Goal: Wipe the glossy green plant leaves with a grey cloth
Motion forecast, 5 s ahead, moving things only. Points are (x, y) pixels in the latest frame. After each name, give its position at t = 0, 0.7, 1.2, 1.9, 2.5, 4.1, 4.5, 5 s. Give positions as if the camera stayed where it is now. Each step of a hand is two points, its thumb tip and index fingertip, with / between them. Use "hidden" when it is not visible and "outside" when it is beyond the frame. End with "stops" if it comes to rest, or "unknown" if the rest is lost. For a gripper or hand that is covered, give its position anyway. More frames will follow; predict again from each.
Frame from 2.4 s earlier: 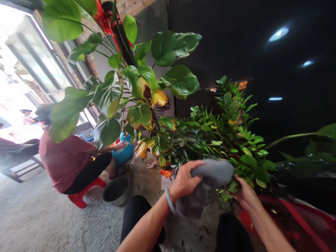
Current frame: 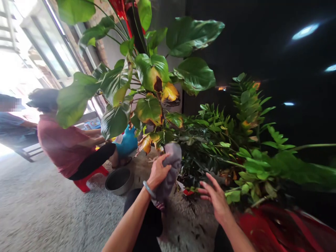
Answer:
grey cloth: (169, 172) (168, 187) (169, 165) (162, 183) (186, 185) (187, 177) (187, 181) (185, 192)
left hand: (169, 167)/(171, 155) (168, 180)/(174, 169) (169, 159)/(174, 149) (161, 177)/(168, 165) (192, 174)/(201, 165) (192, 169)/(202, 160) (190, 175)/(201, 167) (184, 188)/(196, 180)
right hand: (203, 180)/(204, 173) (197, 178)/(196, 173) (196, 185)/(196, 179) (197, 183)/(196, 176) (217, 181)/(203, 180) (220, 179)/(204, 179) (220, 179)/(206, 180) (217, 179)/(205, 180)

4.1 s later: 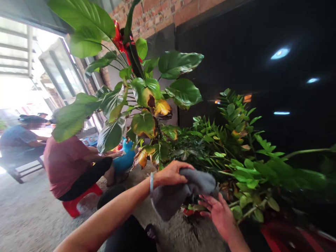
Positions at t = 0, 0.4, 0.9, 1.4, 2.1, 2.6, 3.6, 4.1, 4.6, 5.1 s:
grey cloth: (181, 190) (182, 196) (180, 209) (161, 200) (164, 183) (158, 196) (173, 213) (176, 204) (193, 174) (197, 163)
left hand: (186, 181)/(196, 171) (185, 189)/(196, 179) (179, 203)/(192, 194) (163, 184)/(169, 173) (163, 172)/(163, 165) (161, 179)/(167, 169) (178, 199)/(182, 188) (180, 192)/(182, 179) (193, 174)/(198, 162) (196, 166)/(202, 155)
right hand: (217, 192)/(202, 193) (216, 192)/(203, 194) (213, 192)/(203, 194) (214, 191)/(201, 192) (216, 191)/(202, 191) (216, 191)/(202, 191) (211, 191)/(200, 190) (209, 190)/(198, 190) (214, 189)/(200, 188) (214, 188)/(200, 189)

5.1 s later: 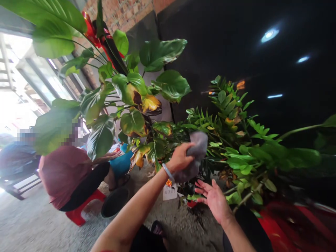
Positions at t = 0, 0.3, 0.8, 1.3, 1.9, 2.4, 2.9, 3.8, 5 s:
grey cloth: (192, 157) (184, 169) (179, 191) (179, 193) (168, 176) (152, 175) (149, 204) (158, 160) (176, 157)
left hand: (191, 160)/(197, 148) (189, 158)/(196, 146) (186, 180)/(196, 168) (185, 182)/(195, 169) (166, 168)/(170, 154) (149, 165)/(152, 154) (154, 185)/(163, 174) (159, 159)/(160, 148) (176, 152)/(177, 140)
right hand: (212, 179)/(199, 181) (213, 178)/(200, 181) (213, 179)/(202, 182) (212, 180)/(202, 184) (210, 179)/(200, 184) (210, 181)/(199, 185) (210, 181)/(199, 184) (204, 181)/(195, 183) (206, 180)/(197, 182)

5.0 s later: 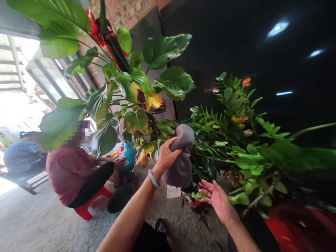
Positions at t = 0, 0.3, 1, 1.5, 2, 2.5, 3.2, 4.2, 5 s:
grey cloth: (181, 155) (194, 173) (196, 150) (188, 150) (184, 156) (160, 161) (162, 160) (199, 212) (207, 179)
left hand: (181, 150)/(181, 139) (199, 154)/(207, 144) (195, 149)/(199, 136) (185, 152)/(189, 140) (181, 156)/(185, 143) (159, 153)/(160, 142) (161, 160)/(162, 149) (197, 221)/(193, 199) (173, 190)/(168, 184)
right hand: (212, 180)/(202, 181) (214, 179)/(204, 181) (214, 177)/(204, 181) (213, 178)/(204, 181) (213, 179)/(203, 182) (213, 180)/(204, 184) (211, 181)/(203, 183) (198, 221)/(191, 203) unknown

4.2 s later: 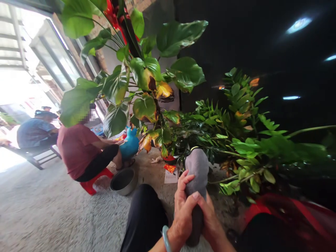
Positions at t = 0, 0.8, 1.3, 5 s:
grey cloth: (196, 188) (205, 163) (210, 150) (202, 155)
left hand: (194, 194)/(192, 178) (174, 171)/(169, 167) (176, 162)/(172, 159) (173, 161)/(172, 163)

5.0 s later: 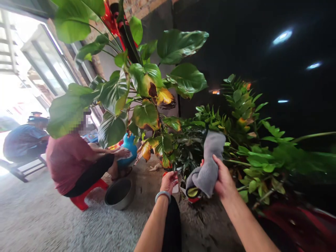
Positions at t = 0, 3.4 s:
grey cloth: (208, 166) (201, 202)
right hand: (207, 157)/(206, 162) (205, 170)/(202, 173)

